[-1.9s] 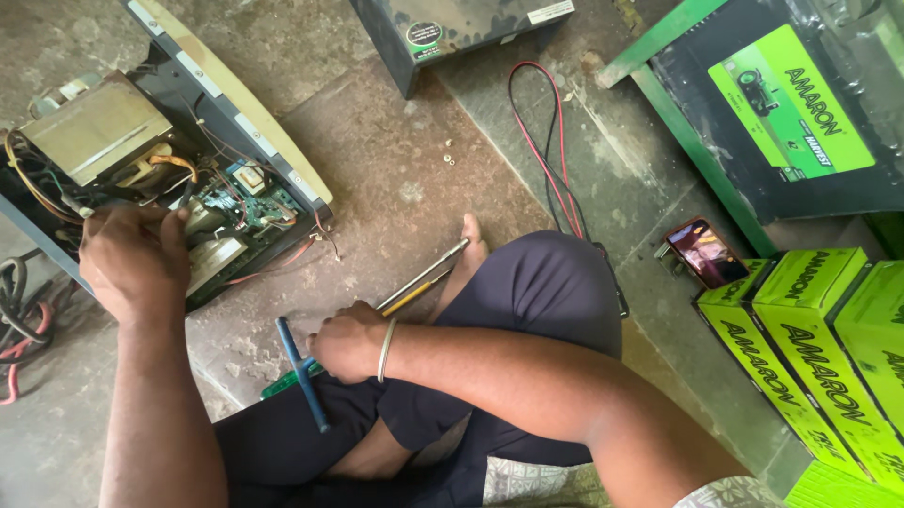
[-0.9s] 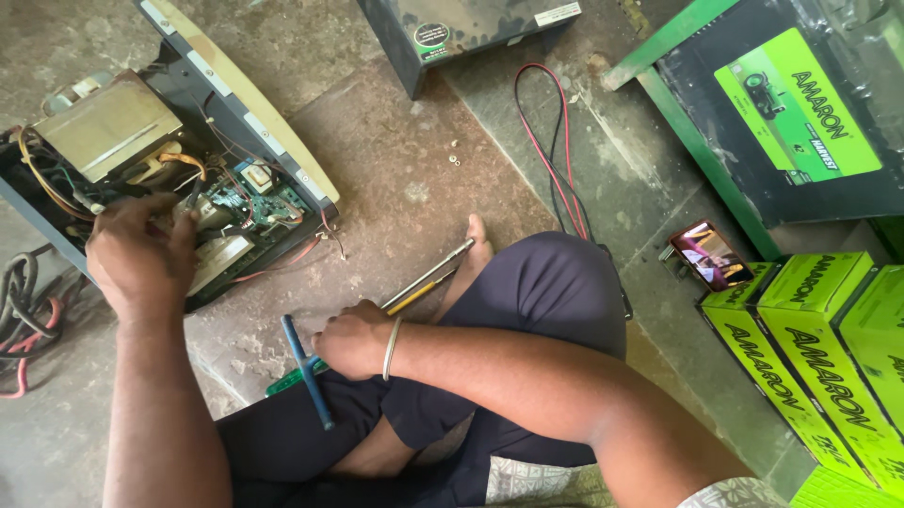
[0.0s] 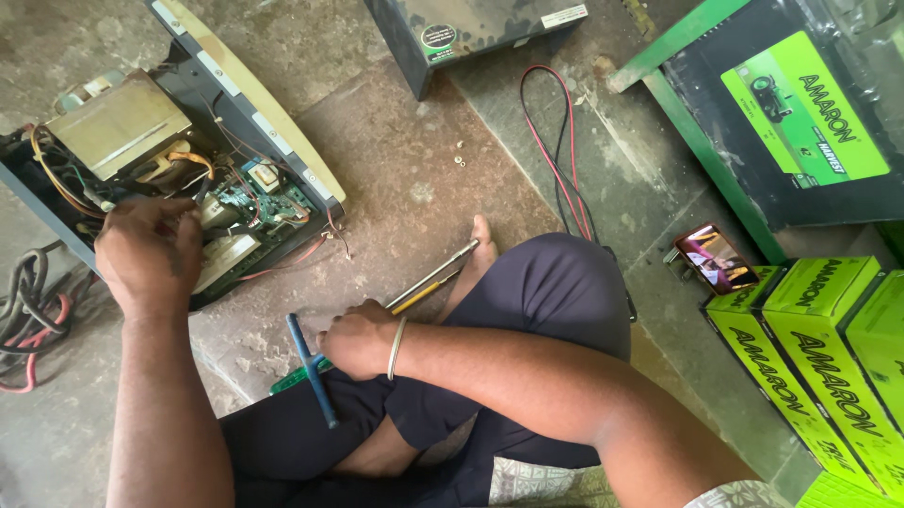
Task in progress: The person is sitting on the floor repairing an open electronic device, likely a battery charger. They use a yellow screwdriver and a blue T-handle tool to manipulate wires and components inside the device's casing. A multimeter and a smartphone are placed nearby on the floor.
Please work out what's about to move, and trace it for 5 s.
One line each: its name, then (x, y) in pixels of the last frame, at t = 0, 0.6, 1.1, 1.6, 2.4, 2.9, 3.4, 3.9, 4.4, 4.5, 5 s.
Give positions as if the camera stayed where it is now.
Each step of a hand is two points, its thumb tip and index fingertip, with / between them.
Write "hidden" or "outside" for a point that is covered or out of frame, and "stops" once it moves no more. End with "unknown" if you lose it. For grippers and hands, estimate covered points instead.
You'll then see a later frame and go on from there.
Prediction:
blue T-handle socket wrench: (379, 313) (379, 321) (381, 319) (379, 317) (380, 318) (379, 317) (380, 317) (380, 318) (415, 322) stops
left hand: (191, 218)/(185, 212) (188, 233)/(185, 221) (191, 231)/(180, 222) (196, 226)/(183, 215) (196, 222)/(184, 221) (195, 219)/(186, 221) (194, 217)/(185, 217) (189, 214)/(181, 218) (262, 276)/(258, 273) (291, 318)/(287, 314) (291, 324)/(298, 322)
right hand: (350, 357)/(339, 344) (354, 370)/(347, 350) (356, 367)/(347, 348) (351, 365)/(340, 350) (349, 365)/(339, 351) (350, 366)/(338, 349) (348, 369)/(340, 351) (347, 375)/(339, 353) (323, 343)/(315, 311) (316, 332)/(305, 293) (320, 330)/(318, 325)

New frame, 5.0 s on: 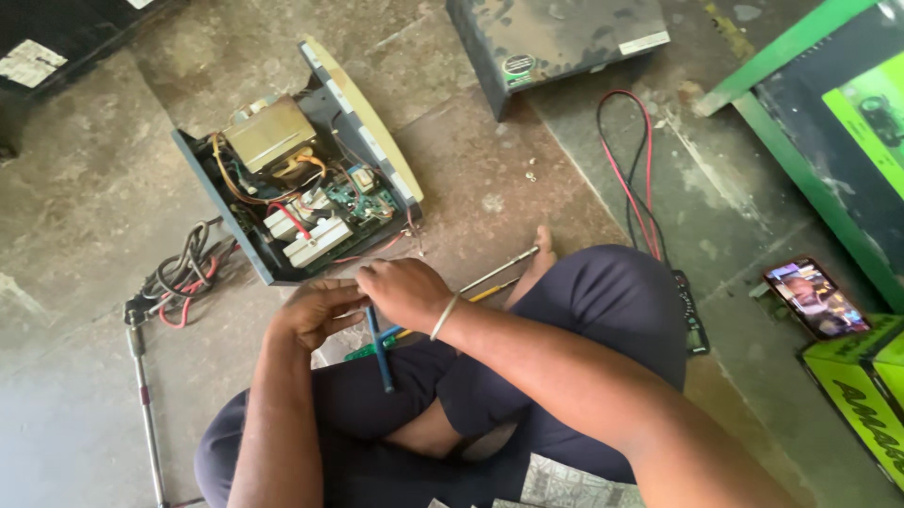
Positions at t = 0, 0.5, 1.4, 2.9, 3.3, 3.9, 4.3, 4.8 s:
small metal nut: (352, 278) (348, 287) (355, 275) hidden hidden (502, 137) stops
left hand: (357, 288)/(362, 289) (346, 287)/(353, 279) (344, 276)/(354, 270) (341, 238)/(345, 228) (330, 208)/(325, 198) (327, 185)/(325, 177) (334, 184)/(320, 180) (324, 189)/(313, 189)
right hand: (372, 288)/(372, 284) (358, 295)/(362, 284) (362, 275)/(367, 276) (515, 131)/(510, 140) (432, 177)/(457, 185) (403, 321)/(397, 316) stops

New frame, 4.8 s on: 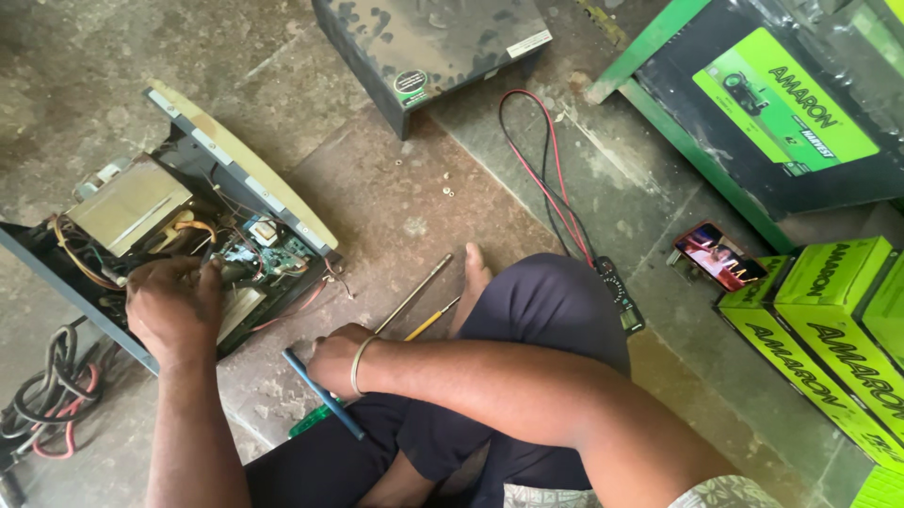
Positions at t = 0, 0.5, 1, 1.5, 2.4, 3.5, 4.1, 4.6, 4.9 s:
left hand: (210, 266)/(197, 269) (201, 275)/(191, 276) (192, 279)/(188, 275) (191, 285)/(191, 265) (218, 238)/(178, 203) (158, 248)/(131, 215) (201, 296)/(204, 279) (185, 307)/(190, 312) (199, 299)/(198, 299)
right hand: (339, 383)/(330, 378) (340, 386)/(328, 380) (339, 384)/(328, 379) (339, 387)/(330, 380) (334, 388)/(329, 383) (331, 391)/(332, 389) (333, 415)/(328, 397) stops

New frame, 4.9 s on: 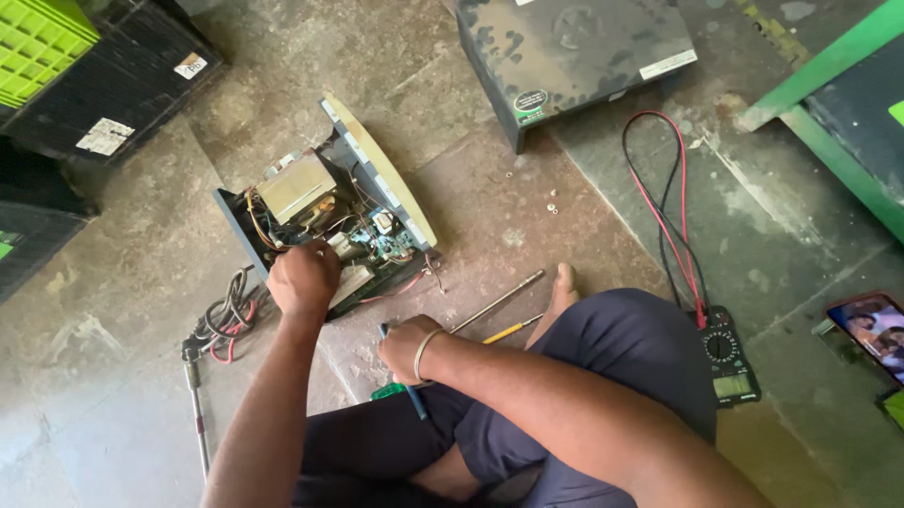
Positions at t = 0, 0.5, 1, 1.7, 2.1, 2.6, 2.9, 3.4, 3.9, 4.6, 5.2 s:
left hand: (328, 249)/(328, 250) (326, 243)/(320, 243) (323, 244)/(316, 242) (337, 256)/(328, 243) (318, 239)/(306, 240) (318, 238)/(316, 233) (328, 246)/(322, 244) stops
right hand: (400, 377)/(402, 360) (400, 370)/(398, 361) (403, 363)/(397, 358) stops

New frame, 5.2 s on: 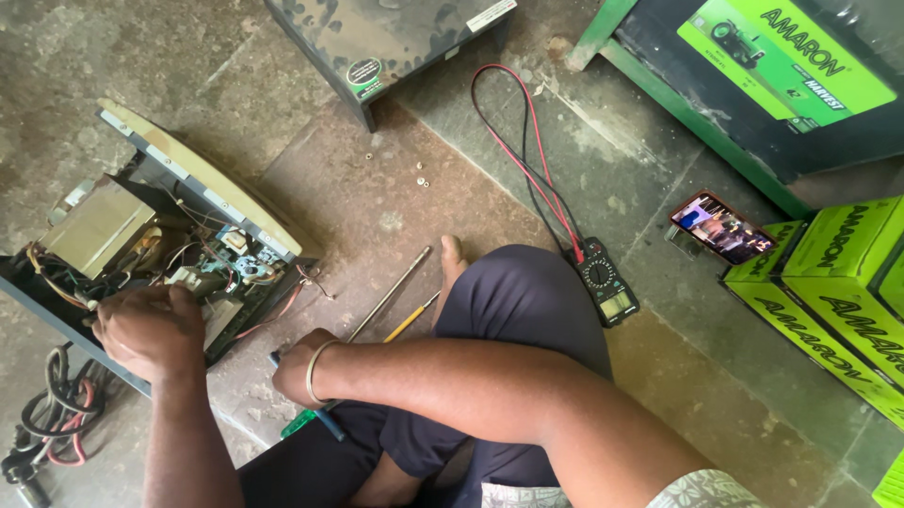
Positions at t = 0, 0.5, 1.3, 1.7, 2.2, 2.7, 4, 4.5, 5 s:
blue T-handle socket wrench: (359, 327) (358, 329) (369, 317) (380, 320) (365, 327) (361, 354) (366, 329) (357, 328) (328, 345)
left hand: (175, 303)/(177, 302) (193, 280)/(185, 278) (403, 225)/(409, 220) (406, 167)/(406, 169) (252, 341)/(242, 319) (322, 405)/(265, 375) (211, 398)/(226, 376) (158, 423)/(182, 407) (167, 427)/(156, 405)
right hand: (320, 392)/(310, 389) (321, 394)/(310, 389) (294, 375)/(286, 373) (292, 381)/(285, 378) (301, 383)/(301, 378) (211, 450)/(232, 425) (249, 411)/(289, 383) (286, 426)/(311, 386) (258, 441)/(280, 408)

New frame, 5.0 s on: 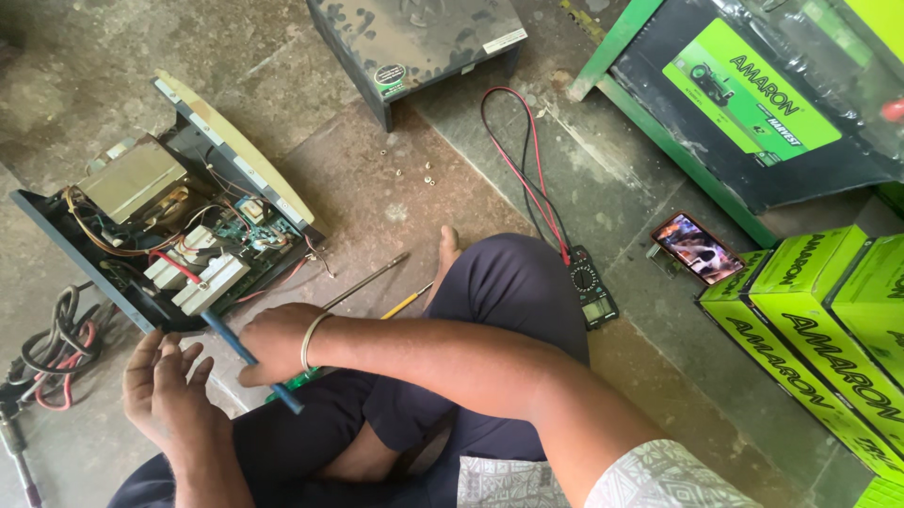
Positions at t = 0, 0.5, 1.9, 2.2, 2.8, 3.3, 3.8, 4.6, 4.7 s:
blue T-handle socket wrench: (325, 306) (214, 352) (132, 280) (99, 277) outside (19, 290) (69, 257) (70, 252) (23, 255)
left hand: (165, 354)/(157, 334) (173, 346)/(193, 329) (199, 306)/(199, 286) (202, 302)/(204, 283) (227, 296)/(209, 284) (228, 292)/(217, 284) (238, 296)/(221, 281) stops
right hand: (246, 383)/(271, 360) (196, 378)/(214, 357) (121, 306)/(48, 281) (99, 304)/(45, 282) (0, 282)/outside (25, 295)/(6, 260) (3, 326)/(2, 270) outside/(28, 272) (1, 278)/(24, 270)

